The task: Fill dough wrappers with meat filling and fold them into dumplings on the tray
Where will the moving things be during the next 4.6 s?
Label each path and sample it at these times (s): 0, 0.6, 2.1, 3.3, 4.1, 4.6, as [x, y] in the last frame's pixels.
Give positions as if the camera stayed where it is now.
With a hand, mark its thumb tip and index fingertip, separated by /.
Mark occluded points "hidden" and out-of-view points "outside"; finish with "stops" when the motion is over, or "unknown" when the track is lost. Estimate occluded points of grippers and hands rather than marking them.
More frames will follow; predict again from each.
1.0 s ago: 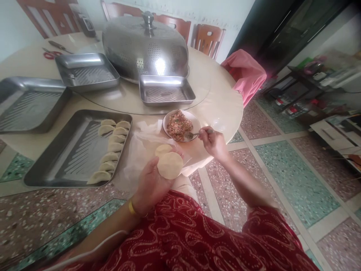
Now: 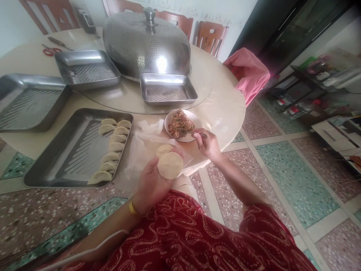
right hand: [195, 133]/[193, 136] [202, 124]/[197, 132] [204, 132]/[201, 135] [201, 140]/[198, 141] [207, 136]/[203, 137] [203, 127]/[200, 133]

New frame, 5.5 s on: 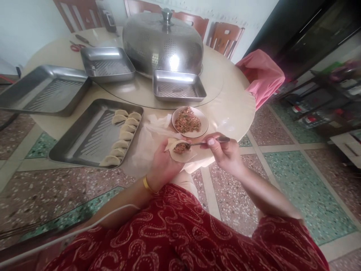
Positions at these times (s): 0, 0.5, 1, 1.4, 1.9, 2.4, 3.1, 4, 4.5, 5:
metal spoon: [202, 144] [211, 145] [208, 152] [199, 157] [198, 159] [201, 165] [200, 167] [201, 154] [207, 154] [210, 154]
left hand: [169, 139]/[185, 136] [167, 140]/[182, 135] [167, 140]/[181, 133] [170, 140]/[183, 134] [174, 142]/[188, 139] [176, 141]/[191, 141] [175, 141]/[190, 141] [172, 140]/[187, 139] [175, 141]/[190, 140] [174, 140]/[191, 141]
right hand: [208, 139]/[199, 145] [223, 145]/[216, 146] [215, 156]/[210, 153] [214, 168]/[206, 164] [210, 171]/[203, 170] [217, 177]/[207, 179] [212, 177]/[204, 181] [218, 168]/[215, 166] [229, 163]/[225, 161] [230, 163]/[227, 162]

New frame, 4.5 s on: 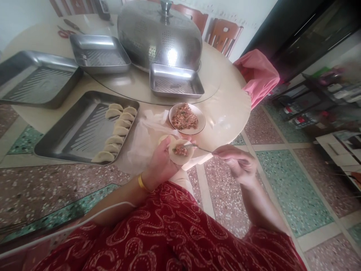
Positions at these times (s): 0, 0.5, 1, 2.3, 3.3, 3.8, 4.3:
metal spoon: [205, 151] [209, 150] [212, 157] [204, 159] [204, 142] [197, 129] [198, 126]
left hand: [172, 137]/[188, 137] [171, 136]/[188, 137] [172, 136]/[191, 142] [175, 137]/[194, 144] [173, 137]/[191, 141] [170, 134]/[187, 132] [173, 134]/[187, 132]
right hand: [226, 159]/[222, 158] [227, 160]/[224, 158] [236, 170]/[229, 166] [220, 167]/[210, 172] [223, 153]/[221, 149] [211, 124]/[206, 125] [235, 123]/[228, 119]

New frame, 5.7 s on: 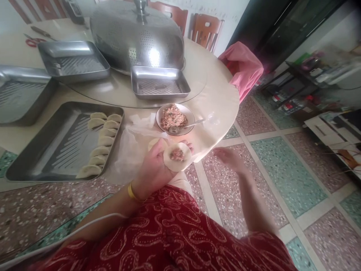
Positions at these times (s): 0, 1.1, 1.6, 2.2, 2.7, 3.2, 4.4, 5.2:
round dough wrapper: [177, 157] [183, 163] [176, 152] [176, 149] [175, 146] stops
left hand: [166, 140]/[187, 142] [170, 142]/[192, 147] [157, 137]/[184, 135] [154, 133]/[180, 129] [153, 128]/[181, 127] [154, 127]/[181, 125] [154, 128]/[181, 129] [154, 128]/[179, 129]
right hand: [228, 147]/[218, 148] [189, 164]/[172, 153] [171, 192]/[164, 167] [178, 191]/[172, 169] [195, 180]/[186, 166] [210, 153]/[201, 147] [211, 121]/[208, 113] [216, 117]/[211, 114]

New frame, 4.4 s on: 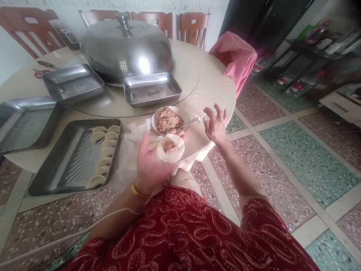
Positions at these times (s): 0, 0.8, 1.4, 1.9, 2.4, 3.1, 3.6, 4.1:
round dough wrapper: [170, 148] [170, 147] [171, 148] [169, 147] [172, 149] [177, 157] [176, 153] [174, 152]
left hand: [147, 134]/[174, 130] [147, 134]/[173, 130] [150, 133]/[177, 129] [146, 133]/[173, 128] [150, 134]/[177, 129] [158, 137]/[184, 141] [156, 136]/[184, 135] [153, 135]/[183, 135]
right hand: [205, 118]/[202, 110] [211, 113]/[206, 111] [191, 157]/[180, 144] [189, 168]/[178, 155] [176, 181]/[167, 167] unknown

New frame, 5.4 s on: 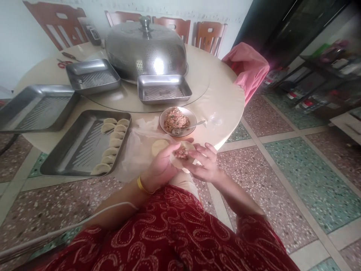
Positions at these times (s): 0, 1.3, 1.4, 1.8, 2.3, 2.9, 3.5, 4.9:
round dough wrapper: [182, 155] [188, 160] [187, 160] [188, 162] [187, 159] [182, 159] [174, 158] [172, 159]
left hand: [181, 143]/[193, 137] [186, 160]/[191, 151] [188, 161]/[194, 153] [186, 156]/[196, 153] [179, 155]/[188, 139] [176, 155]/[180, 152] [170, 154]/[171, 155] [168, 159]/[167, 158]
right hand: [182, 166]/[179, 168] [183, 165]/[180, 166] [185, 164]/[181, 164] [186, 161]/[185, 158] unknown

